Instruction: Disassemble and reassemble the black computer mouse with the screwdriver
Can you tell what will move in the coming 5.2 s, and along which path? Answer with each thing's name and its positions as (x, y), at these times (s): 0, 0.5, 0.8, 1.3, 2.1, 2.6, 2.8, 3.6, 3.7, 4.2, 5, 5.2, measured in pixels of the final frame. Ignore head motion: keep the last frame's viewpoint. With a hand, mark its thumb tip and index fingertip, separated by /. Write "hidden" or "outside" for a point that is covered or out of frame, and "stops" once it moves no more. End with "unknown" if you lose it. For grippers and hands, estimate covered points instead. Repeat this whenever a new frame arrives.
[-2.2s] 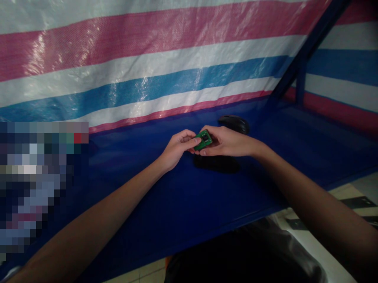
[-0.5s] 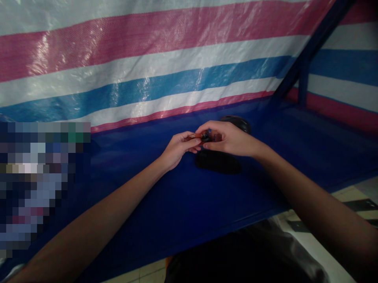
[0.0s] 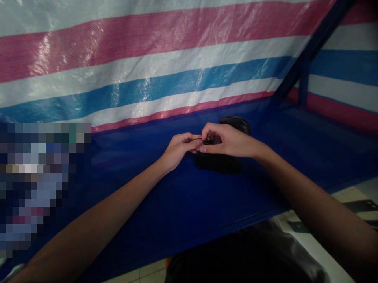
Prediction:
right hand: (200, 150)/(202, 142) (200, 152)/(194, 141) (201, 147)/(195, 137) (201, 142)/(195, 134) (203, 139)/(198, 136) stops

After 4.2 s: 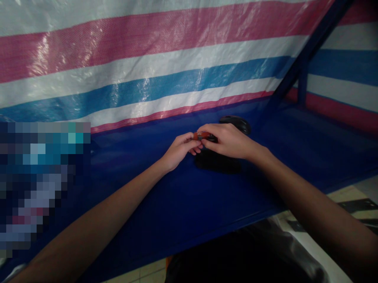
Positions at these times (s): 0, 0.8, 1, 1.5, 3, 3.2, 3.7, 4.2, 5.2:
left hand: (200, 142)/(202, 143) (201, 143)/(201, 144) (200, 142)/(202, 144) (199, 135)/(202, 142) (201, 140)/(202, 143) (201, 139)/(202, 143) (196, 133)/(197, 138) stops
right hand: (202, 141)/(198, 137) (203, 141)/(198, 137) (202, 140)/(198, 137) (203, 141)/(198, 137) (201, 144)/(197, 141) (201, 143)/(197, 141) (200, 143)/(197, 127) (202, 134)/(198, 128) (201, 137)/(199, 132)

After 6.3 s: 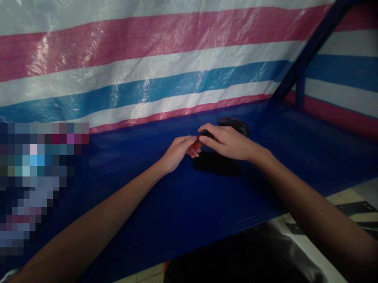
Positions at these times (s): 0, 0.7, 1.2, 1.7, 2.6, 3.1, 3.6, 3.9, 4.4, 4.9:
small orange and green circuit board: (202, 136) (203, 136) (205, 132) (203, 137) (203, 141) (203, 142) (207, 134) (205, 137) (205, 138) (213, 144)
left hand: (197, 137)/(200, 147) (197, 136)/(200, 147) (199, 135)/(202, 138) (204, 145)/(202, 150) (197, 134)/(200, 143) (197, 136)/(199, 143) (202, 157)/(207, 153) (202, 158)/(209, 158) (210, 164)/(211, 162) (207, 160)/(207, 158)
right hand: (200, 139)/(198, 134) (201, 138)/(198, 135) (204, 128)/(209, 134) (204, 133)/(198, 128) (205, 142)/(197, 137) (203, 142)/(200, 138) (208, 136)/(206, 132) (206, 138)/(204, 134) (206, 139)/(203, 136) (213, 147)/(211, 144)

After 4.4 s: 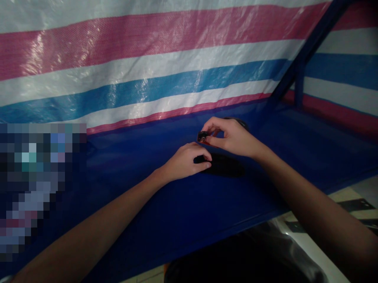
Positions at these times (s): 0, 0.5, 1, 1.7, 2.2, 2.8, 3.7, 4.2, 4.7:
small orange and green circuit board: (205, 138) (213, 144) (207, 152) (205, 158) (207, 161) (208, 162) (209, 162) (202, 158) (202, 158)
black mouse top shell: (242, 123) (242, 123) (242, 123) (242, 123) (242, 123) (242, 123) (242, 123) (236, 122) (232, 122)
black mouse base: (219, 164) (218, 164) (216, 165) (215, 166) (216, 167) (216, 169) (216, 171) (208, 158) (206, 158)
left hand: (210, 164)/(211, 162) (206, 160)/(207, 158) (196, 154)/(199, 152) (196, 156)/(200, 151) (196, 156)/(201, 152) (197, 155)/(200, 150) (198, 155)/(201, 151) (189, 154)/(200, 149) (186, 146)/(192, 139)
right hand: (205, 139)/(203, 135) (213, 147)/(210, 144) (210, 154)/(205, 153) (205, 160)/(203, 157) (207, 163)/(206, 160) (203, 163)/(204, 164) (204, 165)/(205, 164) (216, 132)/(215, 131) (229, 124)/(232, 116)

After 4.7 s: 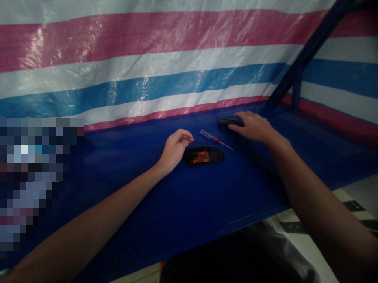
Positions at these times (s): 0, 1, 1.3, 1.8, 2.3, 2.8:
black mouse top shell: (231, 123) (203, 128) (206, 138) (201, 156) (202, 155) (204, 154)
left hand: (186, 145)/(191, 139) (191, 133)/(195, 127) (195, 144)/(201, 134) (191, 151)/(197, 132) (202, 170)/(204, 136) (201, 170)/(203, 134)
right hand: (228, 125)/(231, 117) (207, 132)/(199, 126) (206, 145)/(195, 134) (204, 170)/(189, 154) (205, 168)/(188, 151) (211, 167)/(192, 149)

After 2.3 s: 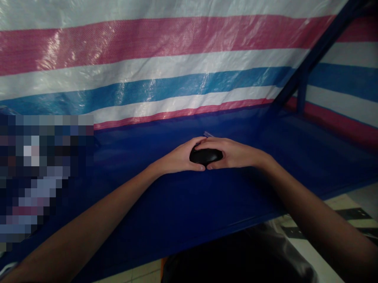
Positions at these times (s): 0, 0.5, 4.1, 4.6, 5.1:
black mouse top shell: (206, 156) (208, 155) (204, 157) (205, 156) (212, 140)
right hand: (209, 169)/(193, 152) (214, 168)/(197, 150) (205, 168)/(194, 152) (206, 166)/(194, 150) (209, 152)/(202, 131)

